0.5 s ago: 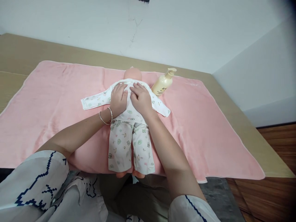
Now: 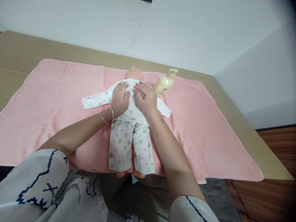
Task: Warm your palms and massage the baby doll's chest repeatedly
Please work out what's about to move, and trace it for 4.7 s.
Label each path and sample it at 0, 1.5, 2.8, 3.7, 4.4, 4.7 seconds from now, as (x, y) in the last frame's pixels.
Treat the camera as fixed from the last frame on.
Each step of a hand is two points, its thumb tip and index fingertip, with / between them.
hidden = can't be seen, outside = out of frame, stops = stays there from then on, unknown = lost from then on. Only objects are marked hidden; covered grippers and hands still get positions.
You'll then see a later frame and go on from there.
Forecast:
left hand: (130, 90)/(129, 86) (163, 59)/(172, 72) (153, 85)/(173, 80) (144, 91)/(163, 80) (124, 76)/(131, 82) (128, 83)/(132, 87)
right hand: (137, 91)/(131, 88) (165, 79)/(169, 67) (130, 116)/(132, 60) (148, 114)/(133, 59) (130, 92)/(125, 89) (133, 93)/(132, 85)

